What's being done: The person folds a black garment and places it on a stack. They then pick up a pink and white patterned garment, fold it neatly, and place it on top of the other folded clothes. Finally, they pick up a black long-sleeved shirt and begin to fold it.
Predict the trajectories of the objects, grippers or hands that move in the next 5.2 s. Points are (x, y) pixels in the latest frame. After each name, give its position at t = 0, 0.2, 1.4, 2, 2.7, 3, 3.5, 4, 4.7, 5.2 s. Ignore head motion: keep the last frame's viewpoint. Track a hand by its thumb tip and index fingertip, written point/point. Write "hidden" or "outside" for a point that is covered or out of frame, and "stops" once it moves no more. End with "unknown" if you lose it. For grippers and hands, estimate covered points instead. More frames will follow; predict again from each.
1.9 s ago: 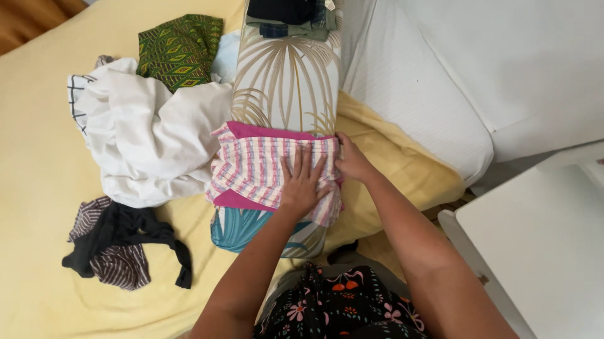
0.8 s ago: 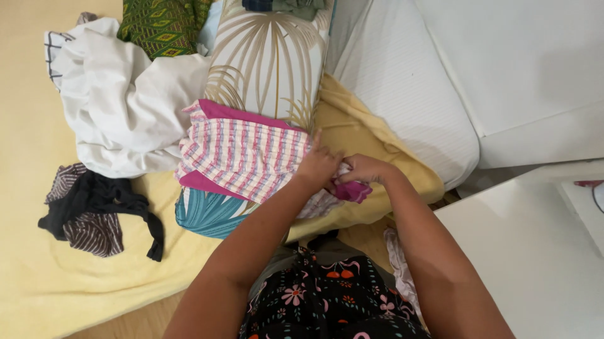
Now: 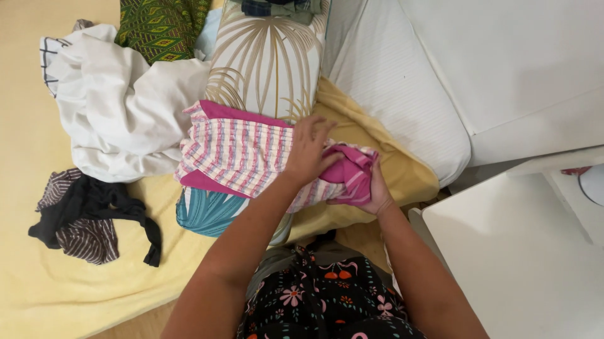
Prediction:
pink and striped child's garment: (272, 160) (273, 162) (258, 154) (257, 157) (260, 161) (259, 164) (272, 166) (267, 166) (258, 171) (261, 165)
left hand: (341, 161)/(337, 130) (323, 157)/(318, 149) (249, 151)/(255, 147) (251, 173)/(237, 171) (243, 178)/(236, 169) (233, 168)/(216, 152) (270, 123)/(252, 116) (259, 133)/(256, 125) (255, 129)/(246, 113) (268, 149)/(258, 124)
right hand: (377, 156)/(341, 156) (372, 158)/(342, 158) (265, 198)/(268, 175) (279, 203)/(273, 189) (280, 211)/(269, 197) (284, 209)/(275, 197) (317, 125)/(325, 130) (279, 111)/(282, 107) (266, 139)/(264, 117) (275, 154)/(269, 133)

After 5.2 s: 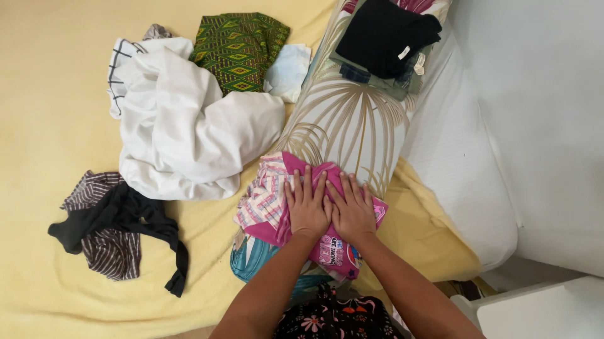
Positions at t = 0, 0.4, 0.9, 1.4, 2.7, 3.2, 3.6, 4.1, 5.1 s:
pink and striped child's garment: (316, 212) (314, 209) (321, 210) (330, 211) (373, 223) (336, 218) (349, 224) (356, 228) (354, 224)
left hand: (327, 198)/(324, 171) (327, 197)/(325, 170) (327, 196)/(323, 169) (332, 217)/(328, 189) (403, 228)/(393, 204) (309, 207)/(315, 193) (372, 221)/(374, 199) (302, 208)/(295, 192) (325, 216)/(324, 192)
right hand: (333, 204)/(330, 182) (331, 202)/(330, 180) (335, 219)/(345, 196) (363, 234)/(370, 229) (445, 239)/(441, 211) (374, 215)/(378, 191) (413, 225)/(411, 208) (420, 236)/(417, 221) (412, 230)/(411, 215)

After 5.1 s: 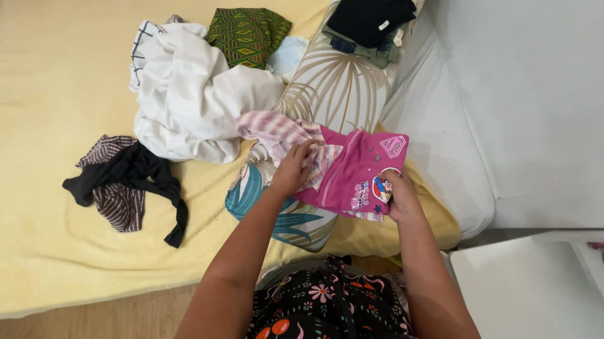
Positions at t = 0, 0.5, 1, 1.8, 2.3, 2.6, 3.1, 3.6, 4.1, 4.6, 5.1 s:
pink and striped child's garment: (330, 169) (330, 164) (329, 166) (345, 173) (346, 172) (346, 172) (342, 173) (343, 174) (343, 176) (335, 169) (327, 169)
left hand: (305, 163)/(305, 140) (286, 117)/(267, 115) (245, 86)/(244, 76) (347, 179)/(355, 149) (312, 158)/(322, 142) (299, 166)/(313, 142) (311, 166)/(320, 138) (311, 144)/(319, 134) (325, 181)/(346, 157) (242, 103)/(257, 99) (211, 99)/(219, 89)
right hand: (381, 174)/(381, 164) (378, 172)/(377, 163) (386, 175)/(384, 168) (393, 184)/(388, 179) (394, 181)/(388, 177) (395, 181)/(390, 177) (393, 181)/(388, 176) (393, 183)/(388, 177) stops

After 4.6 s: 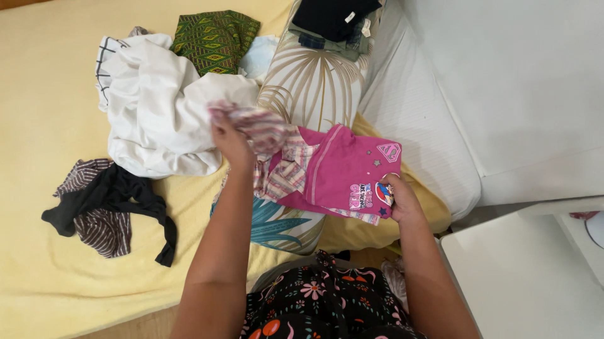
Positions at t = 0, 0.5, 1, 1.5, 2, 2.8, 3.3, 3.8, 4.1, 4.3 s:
pink and striped child's garment: (321, 169) (312, 171) (328, 173) (312, 163) (297, 158) (290, 164) (289, 164) (292, 165) stops
left hand: (216, 113)/(231, 107) (182, 112)/(190, 100) (326, 176)/(330, 147) (293, 154)/(296, 137) (267, 156)/(266, 149) (289, 160)/(291, 139) (287, 161)/(283, 133) (291, 165)/(287, 137) stops
right hand: (383, 179)/(378, 173) (382, 177)/(379, 173) (381, 175)/(378, 173) (339, 154)/(343, 138) (270, 168)/(279, 142) (291, 164)/(295, 141) (291, 164)/(292, 141) (294, 168)/(295, 147) stops

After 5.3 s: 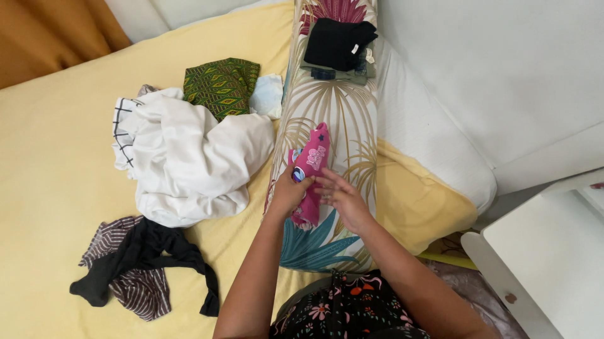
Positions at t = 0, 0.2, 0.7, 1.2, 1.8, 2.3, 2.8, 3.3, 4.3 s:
pink and striped child's garment: (310, 172) (315, 169) (320, 185) (315, 178) (339, 136) (339, 60) (331, 41) stops
left hand: (313, 177)/(297, 162) (314, 169)/(306, 157) (294, 186)/(295, 182) (296, 188)/(291, 179) (316, 144)/(308, 135) (313, 69)/(308, 64) (306, 55)/(290, 50) (310, 62)/(295, 58) (326, 104)/(312, 84)
right hand: (330, 197)/(322, 172) (350, 186)/(341, 177) (368, 187)/(356, 185) (341, 174)/(337, 175) (361, 147)/(350, 148) (355, 73)/(348, 72) (342, 55)/(346, 54) (348, 63)/(362, 51) (332, 89)/(338, 63)

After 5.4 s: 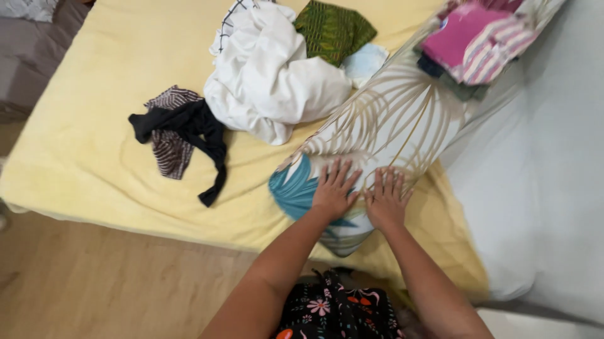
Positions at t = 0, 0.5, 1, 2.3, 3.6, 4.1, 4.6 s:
black long-sleeved shirt: (192, 124) (192, 124) (192, 124) (192, 124) (165, 125) (186, 143) (233, 177)
left hand: (358, 193)/(360, 168) (309, 222)/(314, 196) (262, 216)/(257, 187) (178, 149)/(177, 128) (164, 115)/(172, 106) (140, 117)/(150, 104) (175, 134)/(178, 116)
right hand: (365, 191)/(379, 169) (313, 224)/(326, 204) (263, 215)/(263, 186) (197, 152)/(194, 134) (165, 124)/(177, 103) (219, 149)/(226, 141) (285, 190)/(286, 176)

